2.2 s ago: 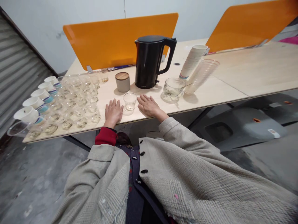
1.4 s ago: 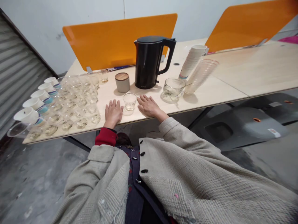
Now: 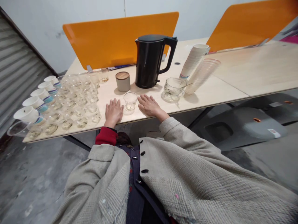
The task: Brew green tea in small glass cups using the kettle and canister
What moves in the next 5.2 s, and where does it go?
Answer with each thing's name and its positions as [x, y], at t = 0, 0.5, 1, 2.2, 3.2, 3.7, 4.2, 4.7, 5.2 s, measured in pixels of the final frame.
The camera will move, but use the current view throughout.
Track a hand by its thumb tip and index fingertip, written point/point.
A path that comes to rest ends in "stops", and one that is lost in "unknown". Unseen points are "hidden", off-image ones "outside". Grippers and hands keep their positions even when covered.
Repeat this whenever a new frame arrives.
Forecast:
clear plastic cup: [130, 101] [130, 101] [130, 101] [130, 102] [107, 89] [105, 85] [104, 83] stops
left hand: [122, 106]/[119, 101] [122, 106]/[119, 101] [122, 106]/[119, 101] [124, 114]/[122, 109] [126, 116]/[123, 109] [127, 116]/[124, 110] [127, 115]/[124, 110] [125, 115]/[123, 108] [124, 113]/[123, 107]

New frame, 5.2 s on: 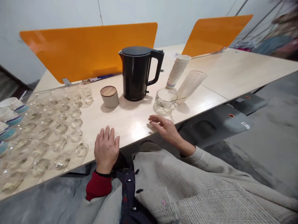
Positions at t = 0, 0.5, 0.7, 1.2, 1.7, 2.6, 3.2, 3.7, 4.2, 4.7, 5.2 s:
clear plastic cup: hidden hidden [194, 78] [196, 83] [199, 80] [124, 112] [116, 118] stops
right hand: [150, 122]/[147, 119] [203, 84]/[202, 78] [194, 78]/[190, 78] [199, 84]/[193, 86] [201, 81]/[195, 83] [127, 112]/[123, 117] [125, 119]/[118, 116] [182, 102]/[187, 102] [178, 96]/[177, 100] [165, 100]/[168, 92] [104, 101]/[104, 88]

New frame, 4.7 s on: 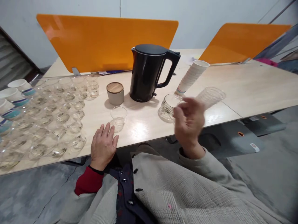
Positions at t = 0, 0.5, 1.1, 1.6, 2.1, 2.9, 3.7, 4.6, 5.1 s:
grey ceramic tea canister: [116, 96] [115, 98] [139, 118] [123, 135] [121, 134] [121, 135] [123, 132] [122, 132] [124, 133]
round wooden lid: [115, 87] [114, 88] [146, 107] [125, 129] [124, 129] [123, 130] [129, 118] [155, 123] [155, 123]
left hand: [116, 135]/[114, 126] [117, 136]/[114, 127] [117, 136]/[115, 127] [124, 144]/[117, 128] [127, 141]/[117, 124] [127, 140]/[117, 125] [130, 141]/[118, 123] [130, 140]/[117, 125] [132, 144]/[117, 125]
right hand: [174, 106]/[178, 98] [109, 96]/[111, 83] [137, 118]/[139, 94] [118, 141]/[119, 118] [115, 141]/[118, 118] [114, 141]/[117, 119] [124, 123]/[124, 108] [188, 110]/[193, 108] [207, 105]/[200, 108]

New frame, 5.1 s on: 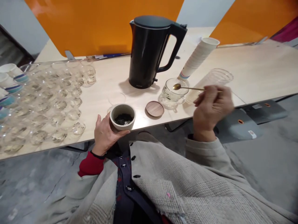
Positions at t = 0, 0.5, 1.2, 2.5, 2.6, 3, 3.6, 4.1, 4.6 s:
long gold spoon: [189, 88] [166, 99] [132, 115] [137, 104] [137, 101] [123, 97] [124, 95] [163, 79] [179, 91]

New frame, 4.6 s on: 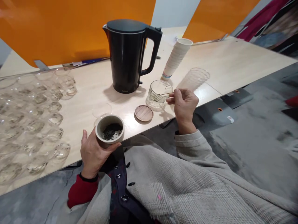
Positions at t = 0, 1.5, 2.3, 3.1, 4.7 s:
grey ceramic tea canister: [110, 131] [109, 137] [120, 128] [95, 88] [95, 88]
round wooden lid: [144, 113] [113, 130] [127, 120] [92, 77] [90, 78]
long gold spoon: [164, 95] [170, 98] [170, 98] [170, 98] hidden
left hand: [119, 141]/[103, 124] [121, 143]/[105, 126] [105, 144]/[100, 133] [98, 139]/[100, 135] [97, 138]/[97, 133]
right hand: [175, 86]/[174, 92] [103, 148]/[100, 122] [117, 136]/[112, 108] [88, 86]/[86, 72] unknown

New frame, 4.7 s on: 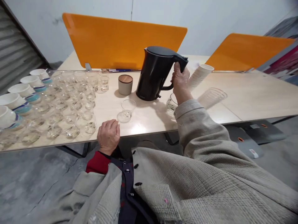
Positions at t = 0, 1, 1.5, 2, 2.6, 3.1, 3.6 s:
black electric kettle: hidden [166, 102] [174, 114] [171, 113] [168, 111] [167, 110] [167, 109]
left hand: [118, 125]/[119, 122] [146, 130]/[136, 111] [172, 139]/[156, 114] [175, 140]/[159, 120] [169, 132]/[158, 118] [167, 129]/[156, 118] [166, 129]/[157, 117]

